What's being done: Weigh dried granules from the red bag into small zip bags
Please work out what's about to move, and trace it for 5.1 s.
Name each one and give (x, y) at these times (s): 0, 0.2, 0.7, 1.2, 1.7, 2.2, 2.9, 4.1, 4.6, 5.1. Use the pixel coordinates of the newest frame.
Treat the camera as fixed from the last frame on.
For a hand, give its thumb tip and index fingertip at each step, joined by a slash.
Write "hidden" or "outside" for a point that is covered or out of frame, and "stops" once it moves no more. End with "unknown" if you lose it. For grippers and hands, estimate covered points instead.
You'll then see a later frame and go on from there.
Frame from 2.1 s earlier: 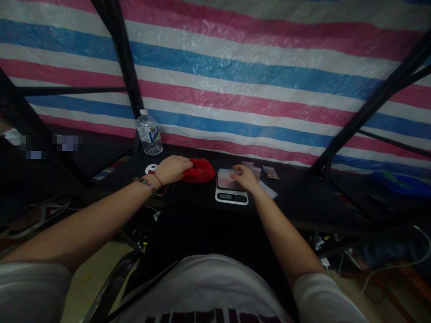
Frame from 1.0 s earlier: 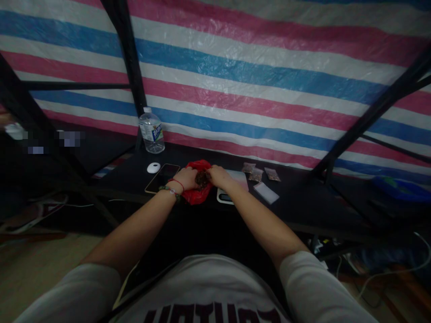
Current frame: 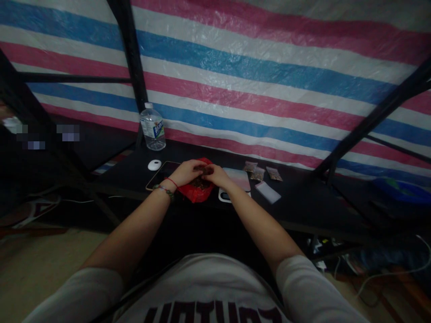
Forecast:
red plastic bag of granules: (198, 183) (198, 183) (198, 183) (201, 182) (203, 180) (197, 174) stops
small clear measuring cup: (208, 170) (206, 170) (207, 168) (215, 169) (243, 175) stops
small clear zip bag: hidden hidden hidden hidden hidden hidden (266, 191) (233, 191) (229, 197) (229, 196)
left hand: (203, 172)/(208, 166) (202, 169)/(208, 160) (199, 168)/(204, 165) (200, 182)/(201, 181) (199, 180)/(198, 180) (197, 177)/(197, 178) (198, 177)/(199, 176) (229, 191)/(226, 195) (232, 195)/(229, 198) (222, 197)/(221, 202)
right hand: (203, 179)/(202, 172) (202, 178)/(201, 170) (202, 175)/(203, 168) (211, 173)/(212, 166) (239, 177)/(241, 172) (256, 187)/(257, 183) (267, 185)/(265, 185) (238, 185)/(238, 184) (229, 199)/(223, 199) (236, 193)/(236, 197)

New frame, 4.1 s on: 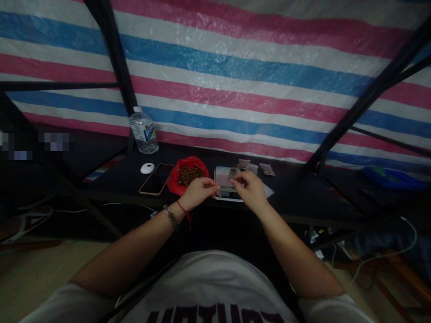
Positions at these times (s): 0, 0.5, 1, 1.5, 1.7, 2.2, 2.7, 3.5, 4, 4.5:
small clear measuring cup: (233, 173) (233, 173) (233, 173) (233, 173) (233, 173) (233, 173) (233, 173) (235, 173) (231, 181) (226, 187)
small clear zip bag: (226, 188) (221, 194) (222, 194) (222, 196) (219, 196) (215, 193) (205, 182) (209, 187) (215, 187) (217, 190)
left hand: (221, 189)/(219, 192) (224, 192)/(221, 196) (216, 195)/(214, 200) (222, 197)/(218, 203) (226, 208)/(225, 188) (222, 203)/(221, 184) (214, 188)/(208, 176) (218, 193)/(213, 181) (223, 198)/(219, 180) (227, 202)/(222, 184)
right hand: (230, 182)/(230, 181) (221, 196)/(215, 196) (228, 190)/(229, 194) (224, 198)/(217, 201) (221, 202)/(217, 198) (223, 190)/(218, 187) (232, 174)/(236, 165) (233, 176)/(235, 168) (227, 187)/(231, 171) (225, 193)/(222, 175)

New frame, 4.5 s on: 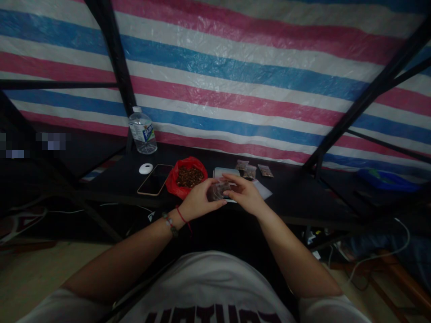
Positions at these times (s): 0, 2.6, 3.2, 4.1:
small clear measuring cup: (224, 188) hidden (189, 173) (198, 167)
small clear zip bag: (215, 191) (170, 181) (169, 181) (172, 179)
left hand: (225, 202)/(221, 185) (179, 169)/(177, 173) (178, 168)/(180, 172) (180, 164)/(179, 164)
right hand: (224, 194)/(221, 176) (199, 170)/(193, 170) (195, 178)/(187, 174) (195, 174)/(196, 166)

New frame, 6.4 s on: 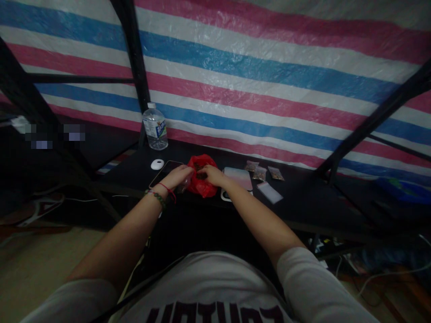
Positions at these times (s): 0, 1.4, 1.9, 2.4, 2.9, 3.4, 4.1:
small clear measuring cup: (201, 174) (203, 178) (206, 173) (224, 164) (239, 174) hidden hidden
small clear zip bag: hidden hidden (183, 183) (184, 185) (204, 176) (235, 182) (238, 182)
right hand: (203, 179)/(196, 180) (205, 183)/(195, 181) (204, 182)/(200, 175) (218, 171)/(220, 162) (238, 177)/(241, 171) (243, 186)/(238, 183) (250, 188)/(241, 182)

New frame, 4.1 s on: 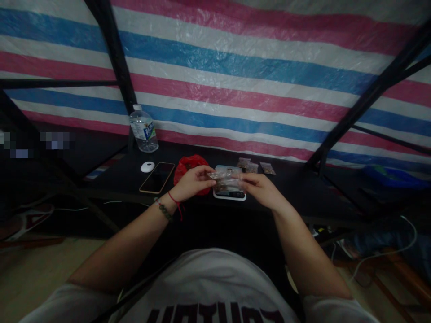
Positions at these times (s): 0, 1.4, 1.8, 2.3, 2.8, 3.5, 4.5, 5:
small clear measuring cup: hidden (229, 174) (231, 171) (227, 181) (228, 183) (232, 173) hidden hidden
small clear zip bag: (226, 179) (199, 179) (197, 173) (215, 188) (218, 188) (206, 197) (223, 191) (223, 192)
left hand: (217, 183)/(216, 174) (205, 169)/(204, 166) (208, 174)/(203, 162) (225, 196)/(221, 178) (225, 197)/(223, 179) (213, 186)/(220, 179) (226, 196)/(224, 195) (226, 197)/(227, 195)
right hand: (238, 184)/(229, 178) (234, 176)/(235, 166) (228, 174)/(229, 166) (223, 190)/(225, 177) (226, 191)/(221, 174) (230, 177)/(231, 166) (230, 186)/(228, 177) (229, 182)/(231, 184)

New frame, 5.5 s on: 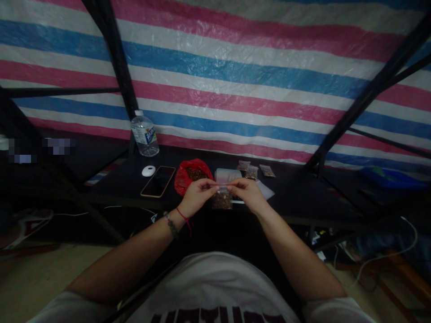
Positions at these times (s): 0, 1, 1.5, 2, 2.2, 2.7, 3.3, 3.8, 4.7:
small clear zip bag: (222, 196) (222, 200) (223, 201) (221, 196) (223, 193) (224, 178) (254, 175) (267, 174) (266, 174)
left hand: (220, 188)/(218, 187) (222, 192)/(222, 193) (222, 194)/(222, 194) (216, 187)/(215, 188) (215, 186)/(214, 186) (210, 180)/(209, 174) (203, 176)/(201, 173) (197, 188)/(198, 190) (200, 186)/(205, 187)

